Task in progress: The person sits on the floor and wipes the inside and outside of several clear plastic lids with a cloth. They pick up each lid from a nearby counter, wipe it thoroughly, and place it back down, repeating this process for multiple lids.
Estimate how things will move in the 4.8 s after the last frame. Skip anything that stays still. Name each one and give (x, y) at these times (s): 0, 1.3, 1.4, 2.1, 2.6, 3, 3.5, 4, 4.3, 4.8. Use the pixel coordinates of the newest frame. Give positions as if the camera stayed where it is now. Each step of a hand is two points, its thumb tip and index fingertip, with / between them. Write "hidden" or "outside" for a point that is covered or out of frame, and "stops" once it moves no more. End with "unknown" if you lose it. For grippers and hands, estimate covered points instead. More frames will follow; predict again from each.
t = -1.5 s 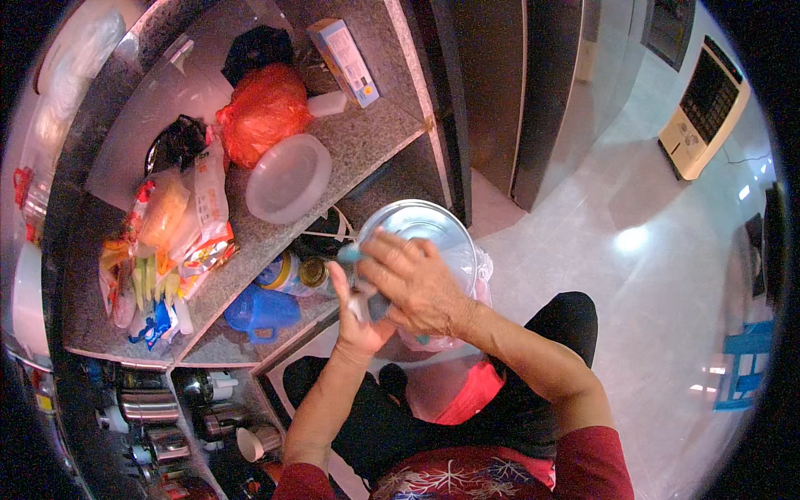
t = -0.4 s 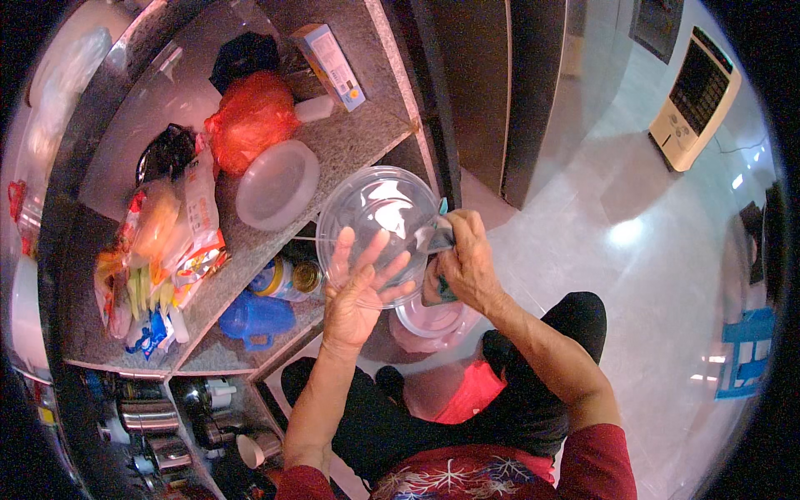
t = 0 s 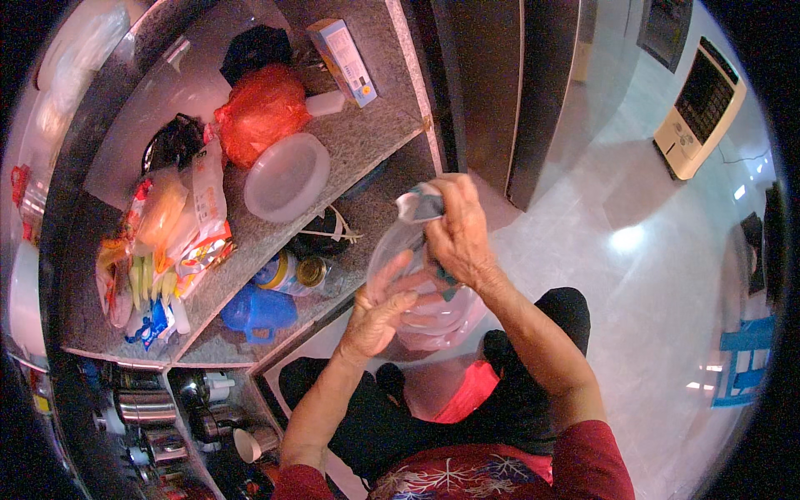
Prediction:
clear round plastic lid: (420, 275) (424, 270) (419, 261) (390, 251) (411, 284) (402, 280) (404, 273) (406, 273) (434, 295) (433, 298)
grey cloth with teal trim: (428, 222) (376, 258) (361, 275) (431, 246) (383, 284) (441, 240) (399, 245) (482, 244) (489, 240) (486, 246)
left hand: (410, 297)/(407, 251) (359, 260)/(401, 248) (339, 262)/(393, 246) (331, 256)/(352, 230) (355, 281)/(377, 259) (345, 276)/(373, 254) (357, 265)/(379, 247) (408, 292)/(404, 275) (450, 328)/(458, 304) (459, 330)/(462, 306)
right hand: (423, 216)/(427, 186) (385, 270)/(379, 224) (380, 299)/(361, 256) (442, 256)/(427, 219) (390, 309)/(372, 257) (438, 227)/(437, 187) (405, 281)/(373, 241) (483, 185)/(477, 189) (486, 187)/(483, 199) (479, 203)/(481, 216)

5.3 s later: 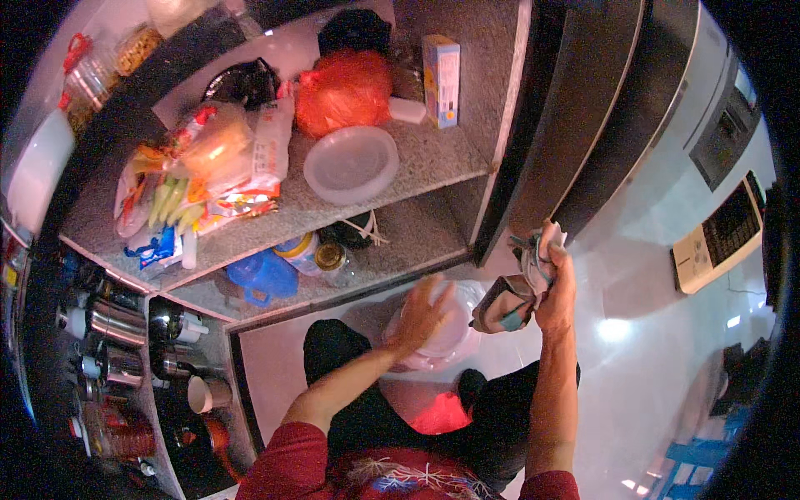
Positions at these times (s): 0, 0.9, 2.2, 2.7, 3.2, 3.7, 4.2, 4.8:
clear round plastic lid: (351, 164) (351, 164) (353, 161) (399, 160) (443, 226) (430, 270) (440, 288) (456, 298)
grey cloth with teal trim: (520, 282) (499, 276) (490, 275) (494, 246) (502, 244) (477, 257) (495, 259) (457, 294)
left hand: (447, 313)/(451, 285) (352, 196)/(351, 192) (356, 176)/(354, 176) (403, 226)/(412, 212) (414, 268)/(344, 224) (415, 301)/(385, 247) (428, 320)/(385, 259) (416, 328)/(396, 279)
right hand: (558, 245)/(535, 232) (529, 240)/(512, 247) (512, 240)/(496, 249) (524, 226)/(512, 212) (500, 232)/(497, 220) (453, 270)/(474, 221) (487, 261)/(497, 229) (405, 321)/(403, 283)

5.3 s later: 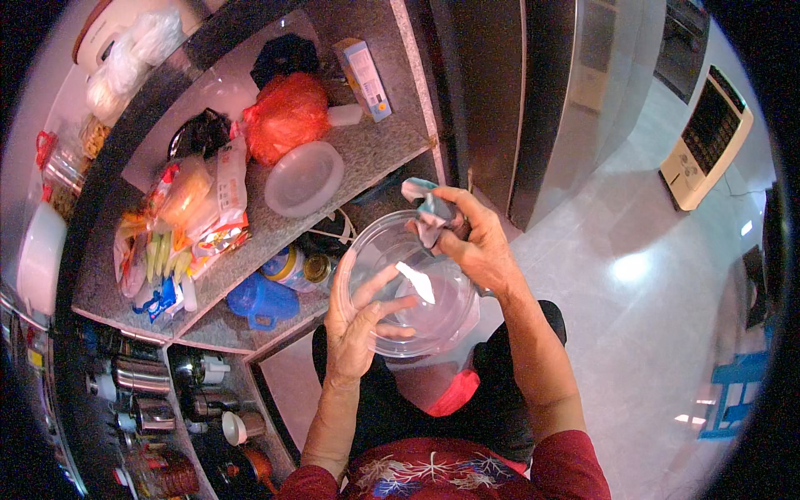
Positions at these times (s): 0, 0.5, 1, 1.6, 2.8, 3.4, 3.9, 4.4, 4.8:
clear round plastic lid: (405, 284) (368, 277) (358, 277) (411, 269) (368, 272) (358, 257) (386, 265) (388, 270) (398, 276)
grey cloth with teal trim: (435, 220) (455, 254) (459, 231) (414, 226) (400, 276) (388, 273) (397, 281) (372, 309) (375, 288)
left hand: (379, 299)/(350, 250) (350, 295)/(309, 256) (343, 291)/(307, 253) (372, 273)/(363, 223) (332, 282)/(318, 240) (336, 273)/(311, 238) (345, 271)/(341, 240) (327, 266)/(344, 243) (333, 269)/(356, 246)
right hand: (435, 238)/(429, 195) (445, 215)/(455, 196) (477, 209)/(473, 198) (383, 254)/(375, 237) (398, 233)/(402, 229) (400, 242)/(408, 237) (370, 262)/(362, 239) (362, 290)/(347, 266) (381, 257)/(365, 230)

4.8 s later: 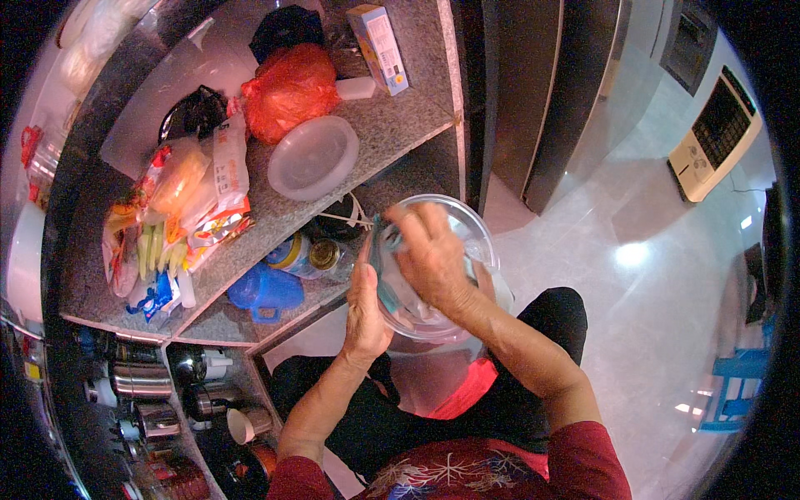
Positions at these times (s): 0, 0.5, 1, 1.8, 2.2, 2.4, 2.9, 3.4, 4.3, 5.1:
clear round plastic lid: (429, 266) (430, 266) (399, 244) (440, 283) (407, 257) (426, 272) (384, 249) (430, 267) (424, 263) (389, 241)
grey cloth with teal trim: (404, 281) (405, 299) (405, 262) (436, 234) (386, 280) (385, 278) (425, 245) (366, 255) (375, 243) (425, 249)
left hand: (357, 260)/(377, 232) (359, 265)/(373, 233) (361, 256)/(342, 222) (400, 280)/(401, 256) (359, 248)/(364, 225) (361, 257)/(373, 238) (354, 257)/(334, 228) (343, 264)/(363, 238) (351, 256)/(364, 231) (351, 250)/(332, 223)
right hand: (408, 245)/(393, 215) (395, 264)/(392, 245) (423, 245)/(423, 214) (458, 219)/(460, 189) (406, 306)/(388, 273) (398, 298)/(381, 273) (433, 263)/(431, 254) (380, 291)/(360, 260) (390, 277)/(376, 251) (425, 276)/(426, 261)

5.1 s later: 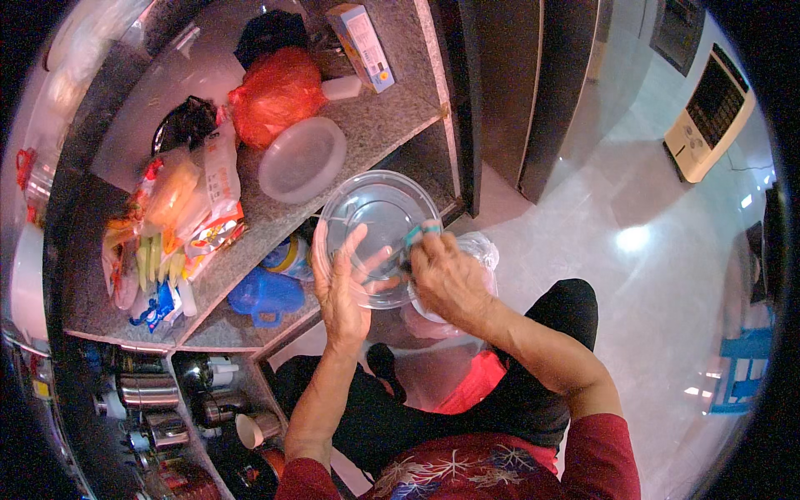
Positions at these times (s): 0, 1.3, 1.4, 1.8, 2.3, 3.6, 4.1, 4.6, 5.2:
clear round plastic lid: (380, 239) (403, 254) (400, 251) (404, 244) (379, 241) (404, 252) (427, 282) (422, 268) (421, 268)
grey cloth with teal trim: (418, 245) (445, 201) (445, 200) (384, 289) (429, 246) (398, 304) (423, 238) (448, 232) (439, 224)
left hand: (341, 250)/(323, 224) (371, 260)/(352, 228) (369, 256)/(352, 227) (354, 252)/(349, 225) (337, 252)/(323, 228) (350, 251)/(355, 229) (389, 269)/(387, 240) (385, 276)/(381, 245) (395, 276)/(389, 249)
right hand: (419, 272)/(419, 256) (456, 203)/(443, 170) (459, 205)/(446, 176) (387, 295)/(371, 272) (442, 262)/(441, 250) (415, 306)/(399, 288) (429, 240)/(420, 218) (450, 235)/(451, 224) (444, 225)/(446, 209)

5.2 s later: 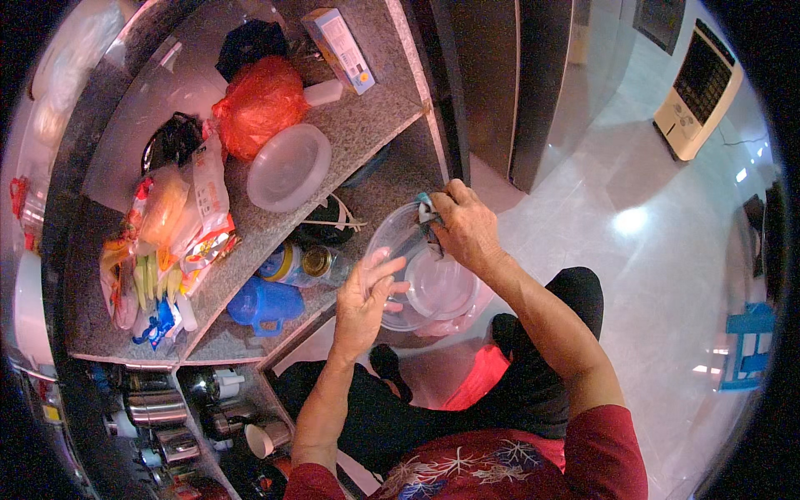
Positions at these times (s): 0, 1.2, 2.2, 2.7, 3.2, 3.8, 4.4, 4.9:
clear round plastic lid: (414, 266) (405, 260) (387, 250) (412, 252) (372, 250) (408, 261) (415, 266) (393, 255)
grey cloth with teal trim: (429, 221) (372, 287) (386, 309) (372, 253) (420, 258) (380, 240) (360, 265) (425, 228)
left hand: (388, 276)/(381, 250) (338, 263)/(365, 240) (349, 261)/(329, 235) (336, 263)/(353, 236) (337, 257)/(321, 237) (356, 260)/(349, 237) (337, 264)/(360, 244) (354, 260)/(338, 235)
right hand: (434, 221)/(435, 206) (379, 301)/(361, 277) (384, 300)/(374, 278) (377, 270)/(366, 234) (433, 270)/(428, 260) (390, 267)/(381, 230) (381, 289)/(367, 259) (433, 235)/(435, 227)

